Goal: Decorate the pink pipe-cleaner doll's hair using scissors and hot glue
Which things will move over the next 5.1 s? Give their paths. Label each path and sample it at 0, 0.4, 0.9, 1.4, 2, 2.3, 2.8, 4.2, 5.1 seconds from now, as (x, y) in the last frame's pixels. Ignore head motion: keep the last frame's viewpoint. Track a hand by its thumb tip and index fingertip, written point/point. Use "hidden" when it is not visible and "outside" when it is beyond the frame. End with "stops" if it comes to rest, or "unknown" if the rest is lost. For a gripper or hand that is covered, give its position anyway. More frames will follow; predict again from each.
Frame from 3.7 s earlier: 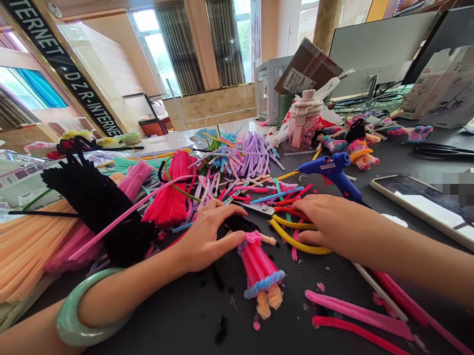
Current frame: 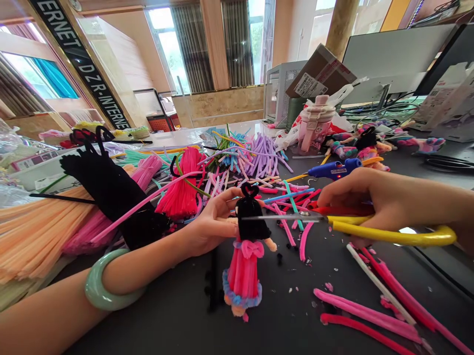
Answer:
pink pipe-cleaner doll with black hair: (246, 254) (246, 259) (245, 259) (245, 256) (244, 246) (243, 246) (243, 246) (242, 250) (246, 242)
scissors with red and yellow handles: (321, 218) (319, 219) (315, 217) (319, 215) (309, 187) (307, 187) (306, 189) (307, 188) (295, 202)
left hand: (244, 233)/(248, 197) (246, 238)/(250, 201) (246, 238)/(249, 202) (246, 235)/(248, 197) (245, 227)/(243, 191) (244, 226)/(243, 191) (244, 226)/(242, 191) (242, 229)/(246, 195) (247, 221)/(241, 191)
right hand: (333, 242)/(327, 226) (332, 247)/(327, 239) (325, 241)/(324, 232) (327, 237)/(328, 227) (316, 198)/(314, 181) (319, 193)/(313, 176) (319, 193)/(311, 178) (314, 187)/(312, 178) (300, 216)/(305, 206)

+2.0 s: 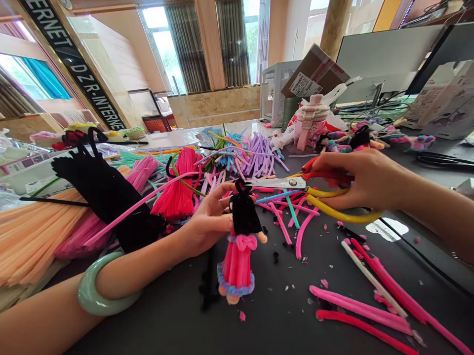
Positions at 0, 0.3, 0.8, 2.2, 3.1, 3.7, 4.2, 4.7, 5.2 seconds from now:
scissors with red and yellow handles: (304, 185) (302, 186) (301, 187) (302, 187) (290, 201) (284, 207) stops
blue hot glue gun: (335, 180) (335, 180) (335, 180) (335, 180) (335, 180) (335, 180) (335, 180) (347, 165) (368, 120)
left hand: (241, 227)/(239, 191) (240, 226)/(239, 191) (240, 226)/(238, 191) (238, 229)/(242, 195) (243, 220)/(237, 191) (244, 220)/(239, 191) (243, 222)/(241, 192) (242, 222)/(239, 192) (242, 217)/(242, 191)
right hand: (311, 197)/(309, 179) (314, 191)/(309, 174) (314, 191)/(306, 177) (309, 186)/(307, 177) (296, 214)/(301, 205) (318, 193)/(342, 199) (337, 196)/(366, 197) (324, 188)/(352, 190) (331, 161)/(339, 177)

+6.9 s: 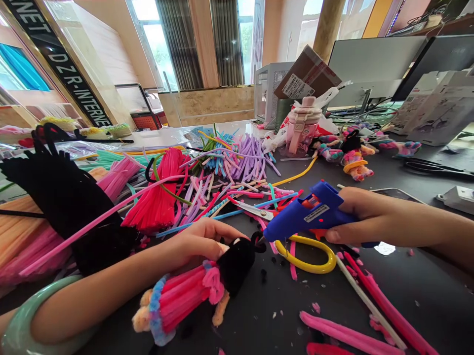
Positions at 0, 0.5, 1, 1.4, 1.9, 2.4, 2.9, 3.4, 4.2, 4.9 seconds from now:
blue hot glue gun: (311, 211) (314, 219) (317, 228) (319, 229) (319, 229) (323, 225) (329, 220) hidden hidden hidden

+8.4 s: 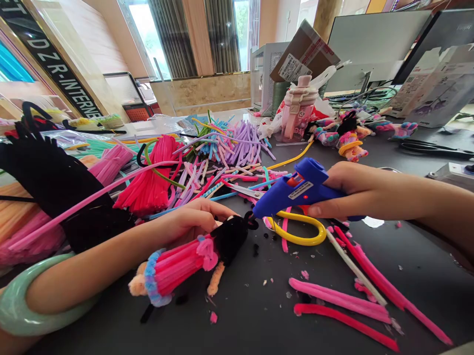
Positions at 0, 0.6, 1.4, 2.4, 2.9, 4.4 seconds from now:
blue hot glue gun: (298, 186) (300, 181) (304, 178) (304, 175) (302, 180) (305, 177)
left hand: (214, 234)/(248, 226) (214, 237)/(249, 228) (207, 241)/(246, 228) stops
right hand: (301, 215)/(337, 219) (302, 209)/(331, 216) (306, 207)/(330, 214) (306, 204)/(337, 210) (304, 210)/(328, 217) (306, 208)/(332, 216)

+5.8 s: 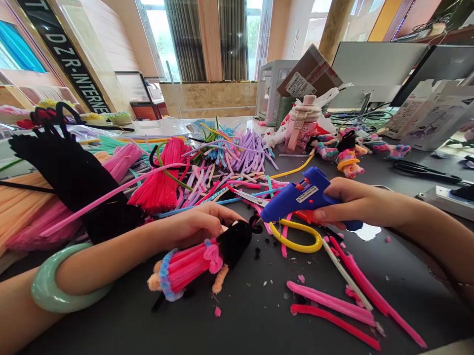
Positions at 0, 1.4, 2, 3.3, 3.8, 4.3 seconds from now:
blue hot glue gun: (306, 191) (308, 193) (307, 193) (311, 200) stops
right hand: (305, 219)/(325, 227) (306, 221)/(332, 229) (308, 219)/(329, 228) (310, 227)/(332, 229) (308, 227)/(335, 230) (308, 227)/(336, 228)

